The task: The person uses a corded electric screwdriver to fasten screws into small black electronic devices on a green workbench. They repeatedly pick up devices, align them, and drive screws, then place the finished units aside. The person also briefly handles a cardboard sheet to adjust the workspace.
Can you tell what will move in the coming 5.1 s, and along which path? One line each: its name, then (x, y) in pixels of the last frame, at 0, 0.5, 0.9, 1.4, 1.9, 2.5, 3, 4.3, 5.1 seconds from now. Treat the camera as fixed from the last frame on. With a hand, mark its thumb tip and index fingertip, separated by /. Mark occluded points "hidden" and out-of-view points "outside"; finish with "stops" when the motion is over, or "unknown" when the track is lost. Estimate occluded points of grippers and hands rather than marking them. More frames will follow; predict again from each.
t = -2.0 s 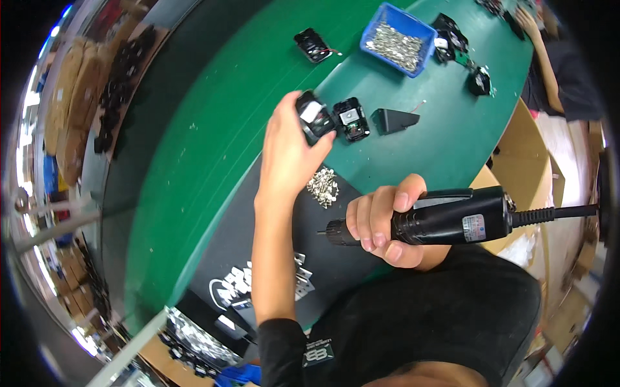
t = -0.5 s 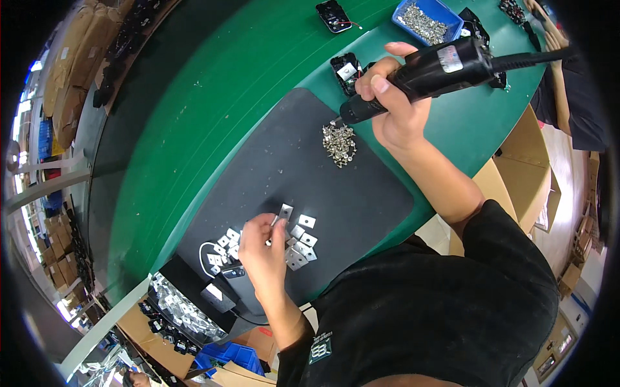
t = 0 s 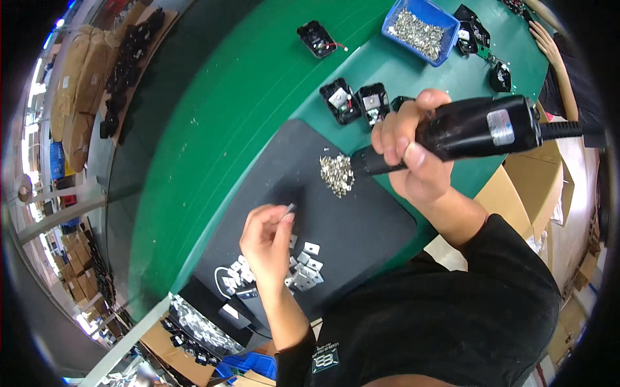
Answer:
black corded electric screwdriver: (450, 134) (458, 123) (451, 122) (451, 122) (431, 209) (401, 242) (376, 243) (352, 217) (332, 229)
black plastic device housing: (317, 39) (317, 39) (309, 42) (294, 202) (291, 208) (291, 208) (291, 208) (304, 211) (304, 211)
small square metal plate: (289, 209) (301, 43) (304, 45) (294, 198) (294, 206) (294, 206) (294, 206) (303, 202) (303, 202)
small silver screw: hidden hidden hidden hidden (307, 232) (308, 245) (300, 247) (275, 227) hidden
left hand: (288, 214)/(281, 208) (300, 48)/(292, 46) (304, 45)/(289, 34) (287, 198)/(280, 184) (335, 222)/(319, 212) (328, 232)/(318, 229) (330, 232)/(316, 228) (324, 221)/(293, 186) (325, 220)/(297, 189)
right hand: (408, 152)/(420, 88) (401, 144)/(419, 95) (393, 151)/(410, 98) (404, 150)/(414, 93) (437, 226)/(444, 121) (428, 272)/(435, 197) (403, 270)/(398, 194) (335, 228)/(348, 160) (308, 236)/(305, 215)

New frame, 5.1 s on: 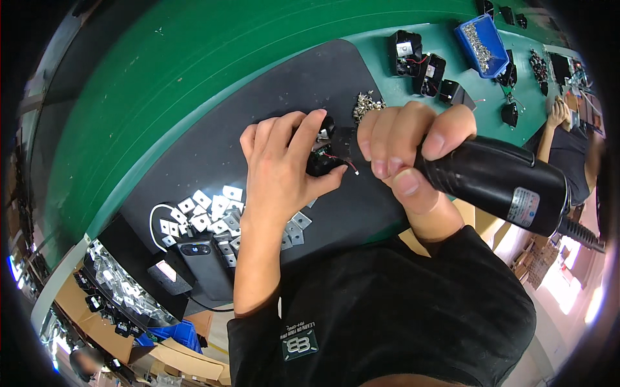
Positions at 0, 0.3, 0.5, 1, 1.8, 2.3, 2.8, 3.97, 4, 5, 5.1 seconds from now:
black corded electric screwdriver: (460, 169) (473, 171) (513, 196) (503, 160) (501, 105) (469, 47) (474, 58) (469, 40) stops
black plastic device housing: (322, 147) (324, 145) (318, 145) (425, 82) (422, 115) stops
brown cardboard sheet: hidden hidden hidden hidden (188, 360) (188, 360) (188, 360) outside outside outside (223, 384)
left hand: (331, 167)/(323, 116) (330, 165)/(319, 114) (333, 164)/(322, 109) (427, 132)/(434, 95) (203, 296)/(197, 305) (191, 346)/(195, 335) (214, 363)/(210, 356) outside outside outside outside
right hand: (383, 174)/(435, 140) (395, 180)/(439, 145) (458, 193)/(505, 147) (492, 150)/(510, 121) (475, 101)/(488, 85) (448, 61)/(461, 50) (457, 68)/(472, 57) (450, 59)/(469, 50) stops

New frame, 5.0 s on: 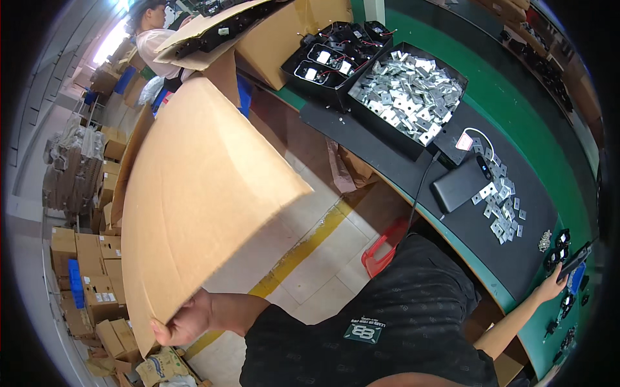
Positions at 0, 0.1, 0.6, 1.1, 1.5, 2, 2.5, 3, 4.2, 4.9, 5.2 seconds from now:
black corded electric screwdriver: (573, 263) (571, 265) (573, 264) (571, 261) (570, 256) (568, 252) (564, 253) (562, 258) (558, 260) (578, 225) (578, 225)
brown cardboard sheet: (194, 198) (205, 205) (195, 174) (224, 200) (212, 221) (217, 222) (201, 138) (447, 128) (553, 143) (542, 117) (536, 117)
left hand: (148, 324)/(160, 305) (151, 334)/(154, 313) (150, 268)/(155, 250) (156, 287)/(168, 267) (195, 293)/(198, 267) (272, 294)/(268, 265) (269, 280)/(251, 239) (444, 237)/(420, 184) (536, 159)/(533, 183) (526, 156)/(527, 169) (525, 153)/(527, 167)
right hand: (561, 264)/(565, 272) (561, 264)/(565, 274) (562, 264)/(566, 272) (561, 263)/(565, 269) (559, 259)/(565, 265) (554, 257)/(560, 260) (550, 260)/(557, 261) (547, 265)/(554, 266) (544, 271)/(558, 274) (559, 200)/(570, 194) (557, 200)/(567, 201)

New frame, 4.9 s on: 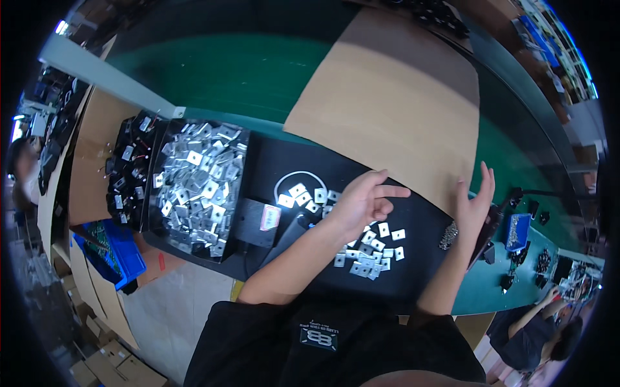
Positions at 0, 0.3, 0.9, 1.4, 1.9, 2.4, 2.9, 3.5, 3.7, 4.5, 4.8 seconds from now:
black corded electric screwdriver: (486, 232) (486, 232) (486, 232) (486, 232) (486, 232) (486, 232) (486, 232) (486, 232) (486, 232) (469, 224) (497, 249)
brown cardboard sheet: (397, 106) (395, 105) (399, 113) (393, 117) (388, 123) (368, 109) (352, 110) (354, 96) (359, 106) stops
left hand: (383, 170)/(391, 180) (379, 168)/(390, 180) (269, 159)/(250, 161) (249, 144)/(230, 155) (236, 144)/(216, 160) (235, 144)/(216, 160) (243, 144)/(224, 158) (243, 138)/(225, 154) (240, 139)/(219, 155) (223, 125)/(214, 142) (213, 127)/(208, 140)
right hand: (462, 181)/(481, 165) (464, 172)/(480, 163) (469, 166)/(481, 161) (466, 169)/(479, 163) (465, 177)/(479, 168) (445, 156)/(464, 146) (431, 149)/(451, 138) (429, 161)/(445, 144) (436, 189)/(456, 167) (457, 228)/(484, 208) (493, 242)/(502, 231)

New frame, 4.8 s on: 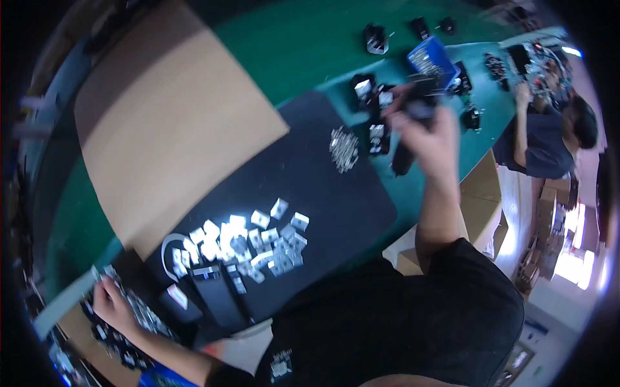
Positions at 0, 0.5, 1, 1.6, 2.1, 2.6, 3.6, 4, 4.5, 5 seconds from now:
black corded electric screwdriver: (415, 121) (446, 148) (458, 144) (447, 139) (470, 145) (478, 146) (442, 172) (439, 211) (437, 210) (423, 205)
black plastic device housing: (375, 40) (375, 40) (375, 40) (375, 40) (375, 40) (360, 48) (296, 183) stops
small square metal plate: hidden (264, 219) (261, 223) (273, 220) (346, 70) (357, 47) (292, 180) stops
small silver screw: hidden hidden hidden (369, 142) (389, 151) (402, 139) (353, 195) (339, 227) (338, 229) (332, 224)
left hand: (103, 276)/(112, 282) (257, 236)/(259, 212) (262, 228)/(252, 222) (272, 221)/(266, 215) (341, 75)/(333, 67) (355, 47)/(350, 40) (316, 214)/(315, 189) (340, 232)/(334, 216) (337, 233)/(330, 227) (330, 230)/(325, 224)
right hand: (398, 121)/(402, 95) (469, 162)/(469, 113) (464, 181)/(464, 144) (452, 168)/(452, 137) (448, 197)/(451, 165) (463, 186)/(460, 165) (468, 195)/(463, 153) (474, 236)/(478, 188) (471, 239)/(474, 192) (454, 238)/(460, 180)

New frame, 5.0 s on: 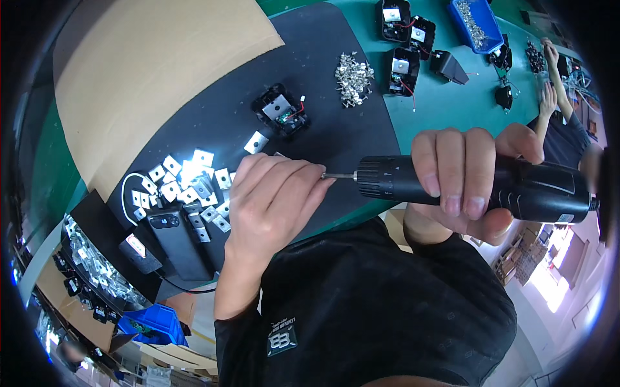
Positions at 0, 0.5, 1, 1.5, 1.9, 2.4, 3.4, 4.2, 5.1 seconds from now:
black corded electric screwdriver: (477, 184) (474, 182) (461, 158) (452, 157) (460, 160) (515, 145) (514, 136) stops
black plastic device housing: (393, 19) (393, 19) (393, 19) (393, 19) (393, 19) (393, 19) (392, 31) hidden (396, 34)
black plastic device housing: (419, 37) (419, 37) (419, 37) (419, 37) (419, 37) (419, 37) (419, 37) (418, 46) (408, 43)
black plastic device housing: (281, 110) (281, 110) (303, 131) (302, 129) (302, 128) (320, 70) hidden outside hidden
small square metal plate: (276, 107) (276, 107) (305, 120) (306, 118) (306, 120) (317, 65) hidden hidden hidden
small silver screw: (324, 175) (323, 159) hidden hidden hidden hidden hidden hidden hidden
left hand: (320, 180)/(314, 171) (297, 154)/(267, 89) (307, 154)/(305, 96) (309, 153)/(309, 96) (307, 151)/(308, 97) (310, 97)/(318, 33) (372, 55)/(404, 6) (411, 55)/(434, 23) (371, 62)/(414, 9)
right hand: (503, 247)/(538, 165) (487, 236)/(519, 180) (430, 180)/(489, 110) (390, 175)/(454, 137) (392, 186)/(440, 137) (495, 166)/(516, 131) (484, 139)/(506, 115) (484, 137)/(506, 116) (488, 136)/(505, 116)

